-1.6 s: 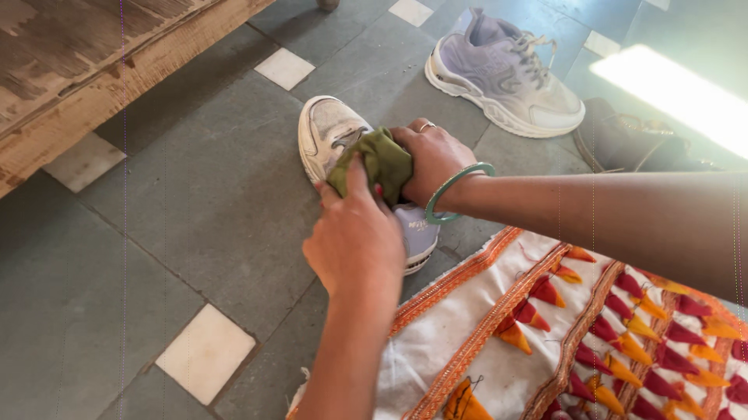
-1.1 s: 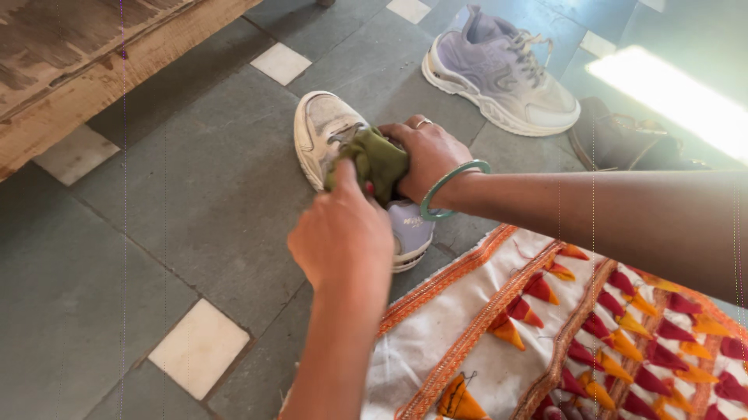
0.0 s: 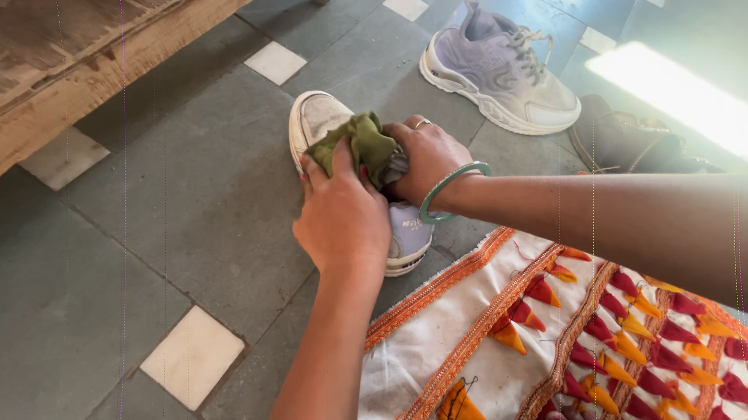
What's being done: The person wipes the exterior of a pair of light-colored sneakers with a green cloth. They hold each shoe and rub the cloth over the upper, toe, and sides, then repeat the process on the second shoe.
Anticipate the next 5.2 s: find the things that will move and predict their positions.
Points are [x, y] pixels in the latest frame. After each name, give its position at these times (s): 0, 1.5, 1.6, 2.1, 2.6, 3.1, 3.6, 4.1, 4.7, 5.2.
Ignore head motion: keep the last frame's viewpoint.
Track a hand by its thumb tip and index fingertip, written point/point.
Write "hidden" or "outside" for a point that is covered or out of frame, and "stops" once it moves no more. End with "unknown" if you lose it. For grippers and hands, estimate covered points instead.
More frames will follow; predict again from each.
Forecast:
green cloth: [354, 145] [333, 82] [342, 93] [389, 112] [391, 105] [412, 135] [420, 138] [424, 145] [430, 140] [353, 129]
left hand: [361, 150]/[335, 109] [338, 86]/[324, 70] [334, 103]/[326, 90] [399, 135]/[387, 111] [373, 97]/[368, 93] [396, 138]/[393, 126] [401, 147]/[399, 129] [403, 155]/[404, 127] [406, 166]/[410, 145] [341, 154]/[331, 121]
right hand: [389, 184]/[382, 133] [388, 187]/[386, 104] [390, 192]/[396, 98] [386, 174]/[421, 93] [382, 181]/[439, 81] [383, 166]/[439, 88] [384, 166]/[440, 93] [390, 171]/[442, 104] [392, 168]/[439, 101] [389, 186]/[414, 128]

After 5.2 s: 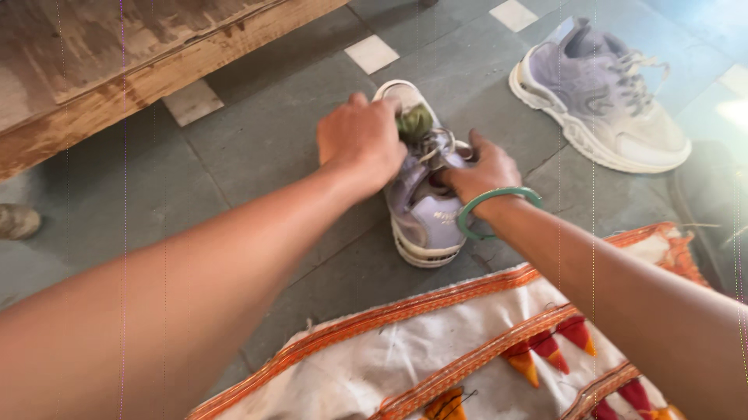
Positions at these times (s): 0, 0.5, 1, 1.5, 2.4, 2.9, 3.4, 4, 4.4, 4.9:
green cloth: [410, 124] [423, 127] [433, 150] [431, 140] [428, 147] [449, 141] [432, 141] [459, 105] [481, 129] [327, 127]
left hand: [395, 144]/[394, 114] [398, 125]/[407, 103] [407, 176]/[415, 145] [410, 127]/[410, 117] [408, 169]/[407, 152] [414, 149]/[434, 125] [414, 152]/[425, 128] [425, 99]/[443, 82] [454, 120]/[462, 114] [302, 114]/[313, 95]
right hand: [437, 182]/[478, 134] [440, 174]/[456, 149] [436, 168]/[455, 142] [439, 176]/[457, 146] [441, 170]/[458, 143] [447, 176]/[458, 148] [443, 173]/[463, 146] [450, 176]/[465, 145] [448, 177]/[469, 153] [439, 175]/[446, 133]

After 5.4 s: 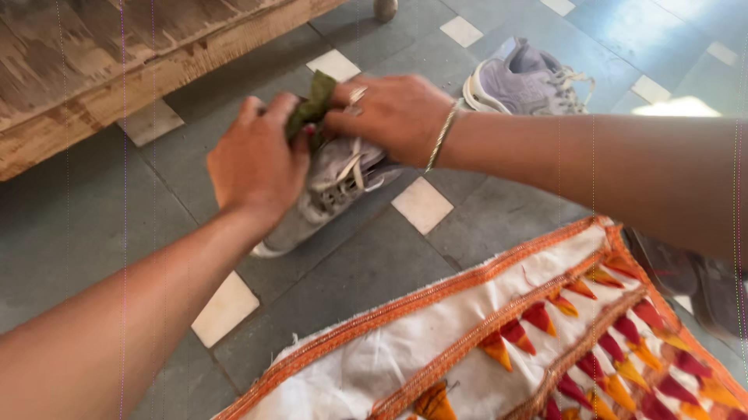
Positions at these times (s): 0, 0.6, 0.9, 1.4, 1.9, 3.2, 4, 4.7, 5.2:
lavender and white sneaker: [331, 187] [402, 176] [371, 181] [368, 206] [372, 224] [366, 221] stops
green cloth: [309, 108] [392, 133] [368, 133] [366, 184] [374, 187] [341, 134] [388, 191] [385, 179] [371, 145]
left hand: [306, 127]/[297, 108] [366, 145]/[378, 122] [349, 158]/[351, 119] [370, 219]/[365, 181] [358, 221]/[365, 196] [330, 148]/[335, 118] [368, 209]/[383, 200] [363, 205]/[365, 192] [350, 158]/[347, 147]
right hand: [360, 135]/[330, 124] [445, 148]/[460, 152] [395, 136]/[429, 129] [386, 134]/[408, 123] [380, 152]/[403, 130] [380, 158]/[406, 135] [386, 159]/[410, 133] [386, 156]/[409, 134] [377, 158]/[406, 134]

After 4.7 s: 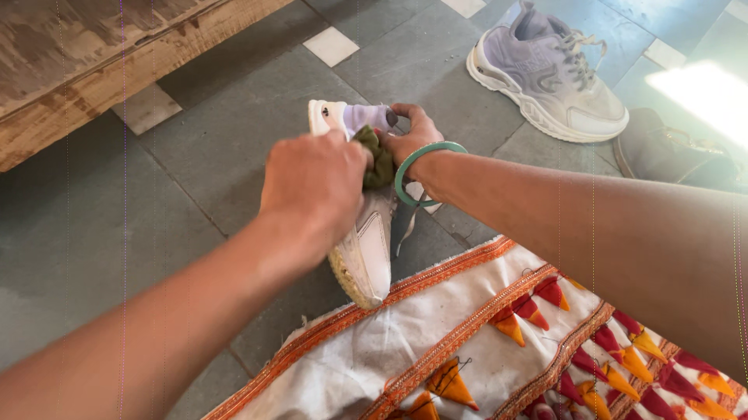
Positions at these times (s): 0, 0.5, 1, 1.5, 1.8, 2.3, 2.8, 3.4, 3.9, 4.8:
green cloth: [372, 157] [356, 123] [364, 154] [335, 137] [342, 138] [333, 113] [356, 114] [350, 120] [330, 120] [338, 126]
left hand: [350, 186]/[351, 172] [334, 137]/[331, 126] [343, 176]/[350, 153] [324, 169]/[331, 142] [326, 158]/[342, 146] [333, 149]/[341, 131] [344, 131]/[348, 118] [328, 124]/[331, 123] [329, 154]/[335, 153] [314, 132]/[313, 137]

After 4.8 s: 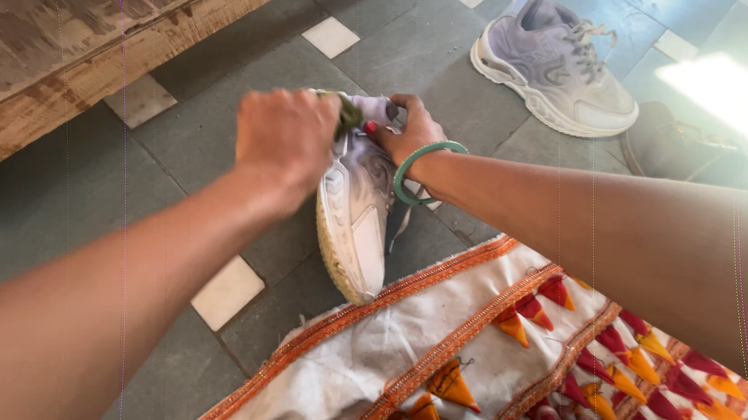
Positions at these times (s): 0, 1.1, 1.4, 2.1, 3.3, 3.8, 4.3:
lavender and white sneaker: [354, 195] [355, 198] [349, 190] [262, 196] [271, 179] [293, 184] [295, 173]
green cloth: [344, 113] [358, 127] [278, 199] [208, 105] [253, 171] [260, 203] [257, 192]
left hand: [319, 118]/[317, 125] [328, 128]/[328, 123] [301, 170]/[318, 157] [178, 103]/[163, 69] [318, 229]/[238, 172] [315, 234]/[268, 189] [322, 229]/[272, 184]
right hand: [369, 130]/[397, 101] [369, 130]/[397, 100] [360, 117]/[395, 90] [223, 95]/[266, 33] [286, 190]/[281, 120] [292, 249]/[292, 185] [301, 237]/[231, 150]

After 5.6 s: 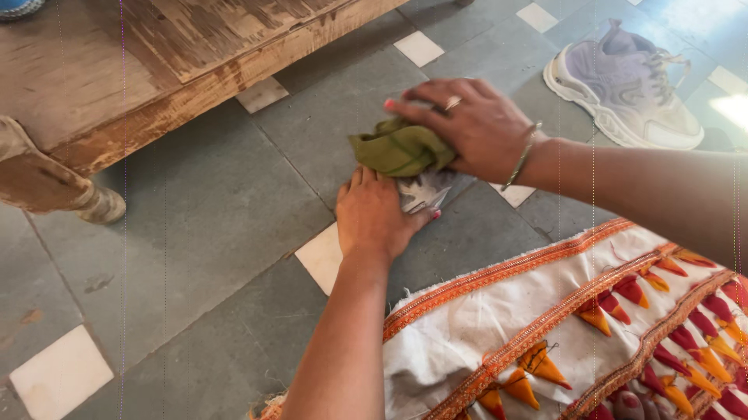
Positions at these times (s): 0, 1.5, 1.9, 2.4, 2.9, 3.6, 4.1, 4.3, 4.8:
lavender and white sneaker: [421, 175] [421, 162] stops
green cloth: [401, 148] [433, 155] [411, 183] [426, 167] [447, 93] [387, 125] [376, 133] [394, 121] [414, 110]
left hand: [434, 216]/[390, 173] [434, 214]/[361, 125] [433, 215]/[364, 128] [433, 213]/[367, 127] [434, 214]/[375, 137] [433, 211]/[382, 157] [436, 210]/[387, 160] [434, 212]/[386, 156] [437, 213]/[386, 152]
right hand: [427, 166]/[387, 103] [471, 154]/[429, 138] [435, 206]/[412, 171] [458, 169]/[422, 146] [476, 114]/[471, 79] [426, 143]/[416, 99] [416, 140]/[398, 106] [432, 135]/[419, 97] [450, 121]/[456, 94]

